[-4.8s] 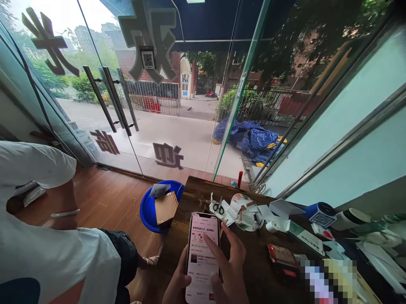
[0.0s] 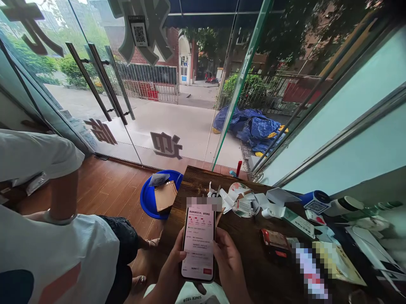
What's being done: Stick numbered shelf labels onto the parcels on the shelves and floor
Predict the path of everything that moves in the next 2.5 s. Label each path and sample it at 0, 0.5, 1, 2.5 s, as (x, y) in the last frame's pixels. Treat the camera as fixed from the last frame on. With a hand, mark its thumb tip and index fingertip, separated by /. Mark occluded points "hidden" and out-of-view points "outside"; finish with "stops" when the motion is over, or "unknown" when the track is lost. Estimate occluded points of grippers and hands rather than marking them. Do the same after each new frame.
right hand: (212, 241)/(207, 228) (209, 254)/(206, 231) (207, 260)/(208, 228) (209, 271)/(209, 231)

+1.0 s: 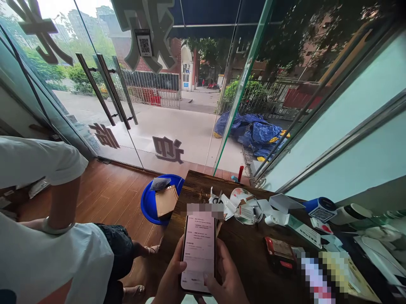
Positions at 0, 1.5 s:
right hand: (209, 268)/(209, 235) (210, 281)/(211, 238)

